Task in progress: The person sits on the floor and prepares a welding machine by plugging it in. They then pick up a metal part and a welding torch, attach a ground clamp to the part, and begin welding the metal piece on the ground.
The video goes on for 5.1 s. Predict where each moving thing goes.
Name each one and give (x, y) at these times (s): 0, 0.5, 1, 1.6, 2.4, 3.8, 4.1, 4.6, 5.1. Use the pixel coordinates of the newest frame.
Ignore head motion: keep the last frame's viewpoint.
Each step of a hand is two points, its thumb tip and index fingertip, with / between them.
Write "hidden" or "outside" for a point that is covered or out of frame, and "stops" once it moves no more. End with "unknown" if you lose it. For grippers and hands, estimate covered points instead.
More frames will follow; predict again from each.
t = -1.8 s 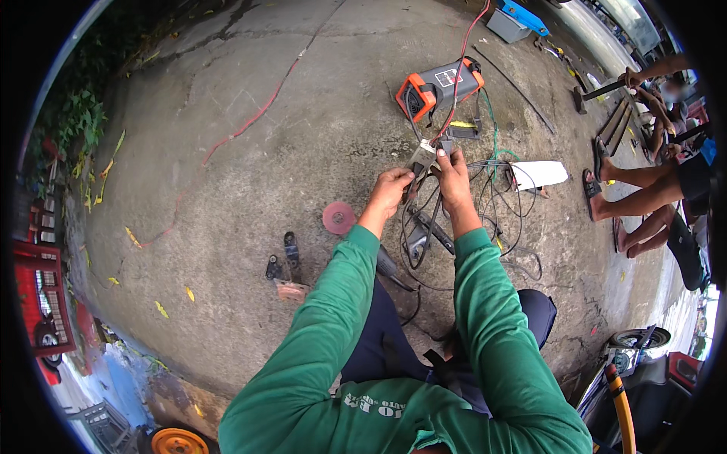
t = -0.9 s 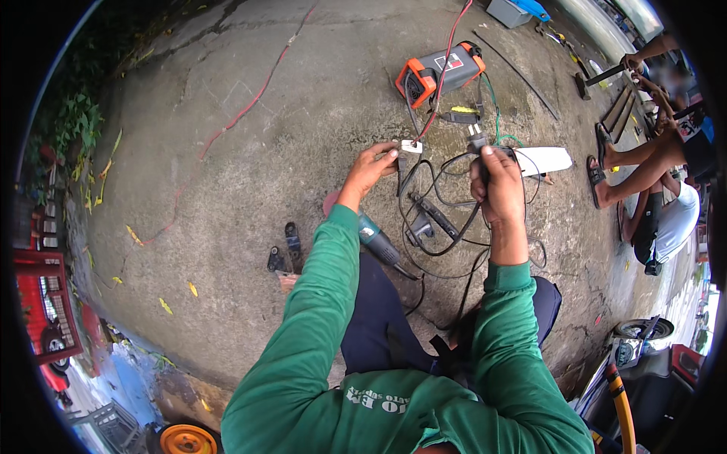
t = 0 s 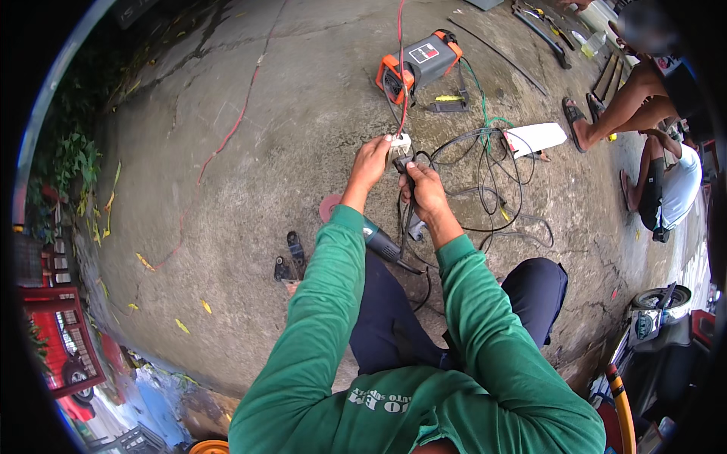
white power strip: (400, 144) (407, 147) (402, 148) (412, 128) stops
black welder power plug with cord: (402, 163) (405, 164) (399, 164) (398, 137) stops
black electrode holder with cable: (444, 214) (444, 214) (444, 214) (444, 214) (542, 224) (670, 371) (666, 366) (626, 287) (543, 258)
white and pink welding rod box: (534, 138) (534, 138) (534, 138) (534, 138) (534, 138) (534, 138) (534, 138) (535, 140) (539, 114)
left hand: (389, 136)/(395, 140) (401, 138)/(396, 141) (397, 143)/(394, 143) (409, 169)/(405, 162) (458, 276)/(449, 275) (459, 224)/(454, 215) (510, 189)/(506, 183) (510, 154)/(505, 139) (526, 138)/(520, 124)
right hand: (408, 164)/(403, 171) (409, 165)/(401, 172) (404, 159)/(398, 167) (517, 176)/(519, 182) (571, 182)/(574, 174) (678, 364)/(682, 346) (663, 363)/(668, 344) (626, 284)/(617, 275) (551, 248)/(544, 249)

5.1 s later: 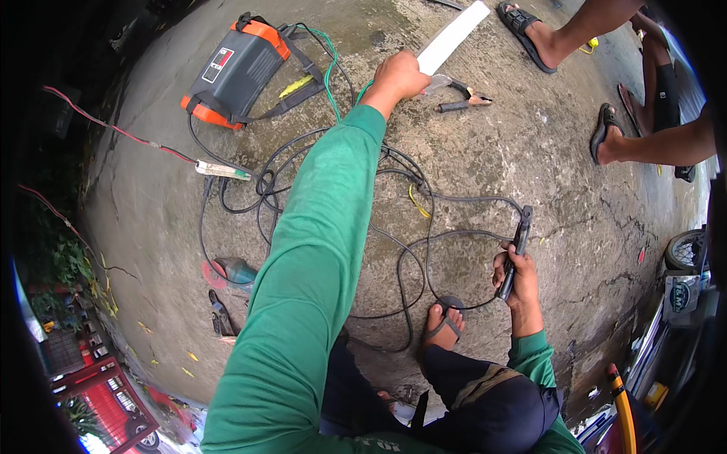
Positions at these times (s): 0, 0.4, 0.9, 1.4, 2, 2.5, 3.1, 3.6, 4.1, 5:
black electrode holder with cable: (516, 252) (546, 253) (578, 305) (641, 239) (568, 152) (590, 293) (601, 269) (528, 303) (547, 338) (526, 324)
white and pink welding rod box: (451, 40) (449, 214) (408, 317) (411, 317) stops
ground clamp with green cable: (467, 98) (467, 98) (467, 98) (467, 98) (465, 121) (428, 178) (479, 198) (414, 171) (467, 78) (493, 101)
left hand: (431, 84)/(419, 67) (397, 291)/(404, 250) (395, 321)/(404, 286) (376, 95)/(369, 101) (217, 24)/(229, 24) (243, 74)/(252, 54) (409, 10)/(444, 33) outside (381, 70)/(397, 81) (417, 351)/(417, 313)
right hand: (516, 247)/(507, 247) (542, 245)/(541, 238) (584, 289)/(577, 291) (642, 224)/(640, 199) (550, 145)/(560, 145) (595, 283)/(589, 284) (603, 256)/(594, 250) (534, 308)/(523, 308) (533, 352)/(539, 330) (523, 331)/(520, 307)

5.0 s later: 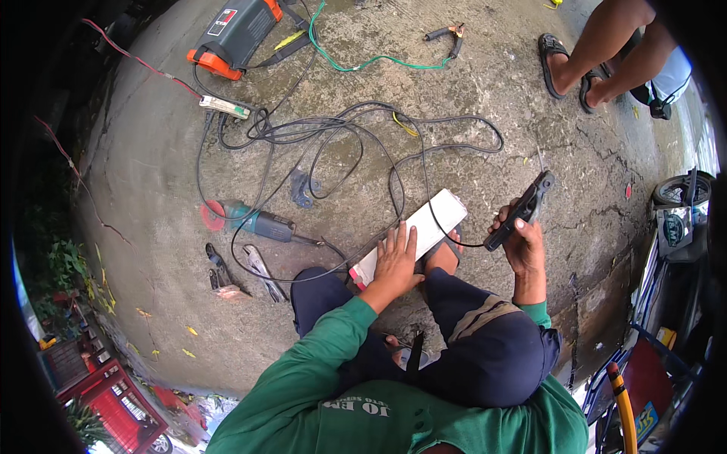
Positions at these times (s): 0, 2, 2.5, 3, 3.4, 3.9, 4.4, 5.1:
black electrode holder with cable: (520, 210) (537, 189) (548, 206) (564, 249) (536, 244) (533, 234) (529, 215) (517, 209)
white and pink welding rod box: (411, 238) (208, 260) (195, 183) (195, 183) (186, 213) (185, 215) (187, 218) (214, 182)
left hand: (418, 275)/(413, 233) (197, 279)/(199, 265) (221, 224)/(228, 218) (205, 207)/(201, 201) (211, 154)/(207, 144) (200, 164)/(197, 159) (203, 153)/(198, 151) (213, 137)/(211, 134)
right hand: (519, 218)/(511, 202) (519, 204)/(529, 182) (524, 220)/(530, 205) (550, 256)/(551, 261) (527, 248)/(530, 251) (528, 232)/(530, 234) (522, 217)/(525, 213) (509, 210)/(513, 204)

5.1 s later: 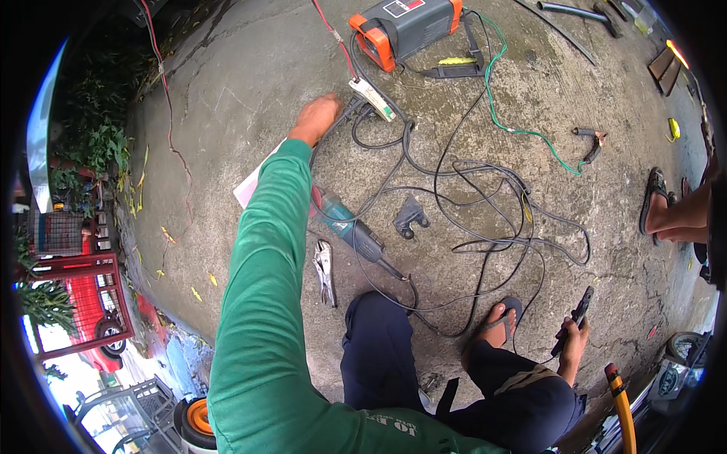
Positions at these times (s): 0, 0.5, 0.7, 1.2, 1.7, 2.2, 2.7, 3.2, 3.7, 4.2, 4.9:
black electrode holder with cable: (574, 320) (567, 318) (566, 323) (567, 324) (563, 315) (608, 288) (557, 306) (553, 307) (550, 309) (552, 305) (641, 339)
thin welding rod: hidden hidden hidden hidden (275, 38) (240, 193) (453, 232) (472, 226) (479, 216) (477, 216) (670, 267)
large rusty metal mounting bracket: (274, 286) (274, 286) (274, 286) (274, 286) (274, 286) (274, 286) (274, 286) (274, 286) (274, 286) (274, 286) (272, 267)
left hand: (338, 113)/(337, 108) (345, 96)/(352, 97) (336, 106)/(342, 107) (349, 92)/(355, 86) (285, 62)/(286, 58) (262, 199)/(272, 190) (473, 239)/(485, 217) (503, 241)/(511, 222) (509, 240)/(517, 224) (506, 235)/(512, 219) (300, 274)/(287, 270)
right hand: (569, 319)/(572, 314) (560, 319)/(568, 317) (561, 323)/(567, 324) (561, 324)/(568, 323) (557, 318)/(564, 313) (591, 314)/(608, 283) (564, 324)/(547, 307) (557, 323)/(542, 311) (551, 325)/(537, 310) (550, 319)/(540, 304) (638, 341)/(646, 321)

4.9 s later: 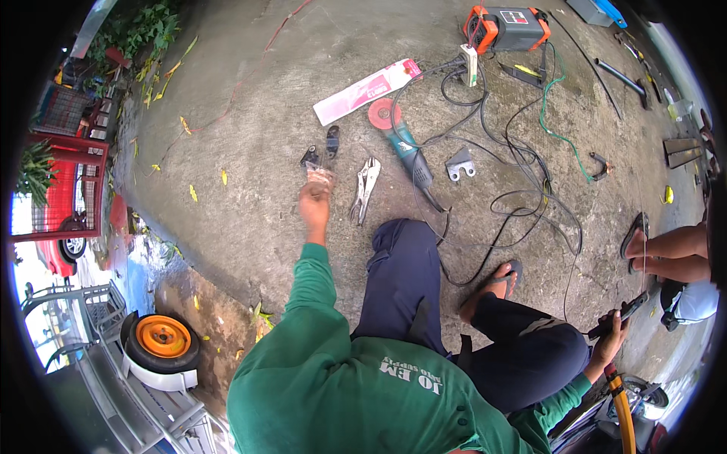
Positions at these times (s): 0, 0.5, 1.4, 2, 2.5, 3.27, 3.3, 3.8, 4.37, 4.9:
black electrode holder with cable: (619, 316) (632, 332) (587, 269) (591, 227) (588, 221) stops
thin welding rod: (646, 259) (644, 260) (585, 200) (563, 166) hidden hidden hidden hidden hidden (580, 164)
large rusty metal mounting bracket: (320, 166) (321, 168) (327, 170) (372, 200) (385, 195) (385, 197) (384, 198) (387, 198) (381, 201) (368, 199)
small gray metal bracket: (460, 163) (460, 163) (460, 163) (460, 163) (460, 163) (463, 162) (462, 162) (445, 221) (488, 271) (517, 239)
left hand: (328, 191)/(315, 184) (335, 191)/(305, 173) (331, 188)/(324, 183) (371, 226)/(360, 227) (382, 219)/(373, 213) (381, 220)/(375, 207) (381, 220)/(376, 208) (379, 220)/(376, 214) (373, 216)/(362, 211) (419, 220)/(419, 210)
right hand: (619, 312)/(623, 302) (626, 333)/(636, 327) (594, 262)/(586, 266) (589, 225)/(592, 223) (608, 201)/(613, 195) (469, 168)/(479, 159) (469, 168)/(478, 161) (458, 217)/(461, 217) (488, 264)/(489, 265) (521, 230)/(521, 232)

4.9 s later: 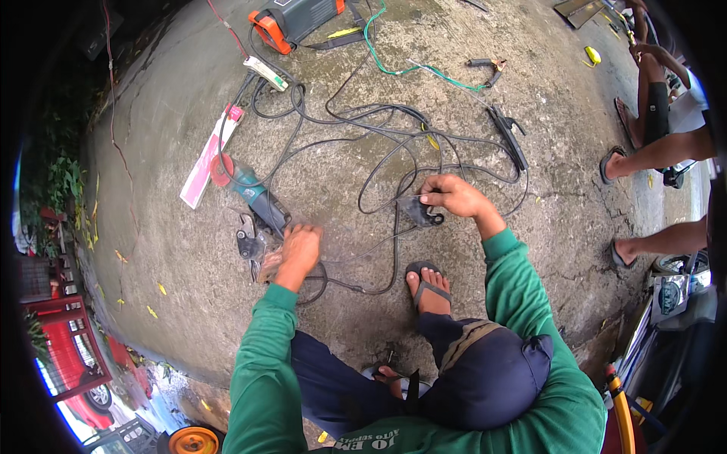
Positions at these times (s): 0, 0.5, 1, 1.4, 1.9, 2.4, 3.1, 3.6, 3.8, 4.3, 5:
black electrode holder with cable: (508, 136) (508, 136) (540, 168) (539, 248) (520, 276) (531, 280) (669, 210) (658, 146) (670, 156) hidden (564, 152)
thin welding rod: (449, 83) (449, 83) (515, 141) (550, 182) (555, 205) (560, 210) (592, 74) (576, 16) (604, 22) hidden hidden
large rusty metal mounting bracket: (259, 252) (258, 256) (240, 284) (368, 154) (503, 121) (488, 113) stops
small gray metal bracket: (421, 211) (455, 228) stops
teal angle grinder with black cord: (257, 197) (257, 197) (257, 197) (257, 197) (257, 197) (257, 197) (257, 197) (248, 202) (259, 197) (258, 194) (239, 209)
left hand: (319, 246)/(316, 235) (266, 282)/(254, 269) (249, 307)/(246, 301) (363, 209)/(359, 191) (488, 129)/(488, 120) (461, 171)/(459, 171) (301, 265)/(292, 277) (363, 275)/(356, 274) (305, 304)/(299, 306) (177, 308)/(173, 306) (312, 259)/(311, 260)
right hand: (422, 199)/(426, 199) (468, 193)/(474, 191) (532, 181)/(538, 180) (529, 256)/(535, 258) (507, 282)/(510, 285) (524, 283)/(522, 287) (668, 241)/(668, 228) (664, 169)/(671, 157) (676, 182)/(677, 173) (701, 154)/(702, 154) (558, 151)/(556, 159)

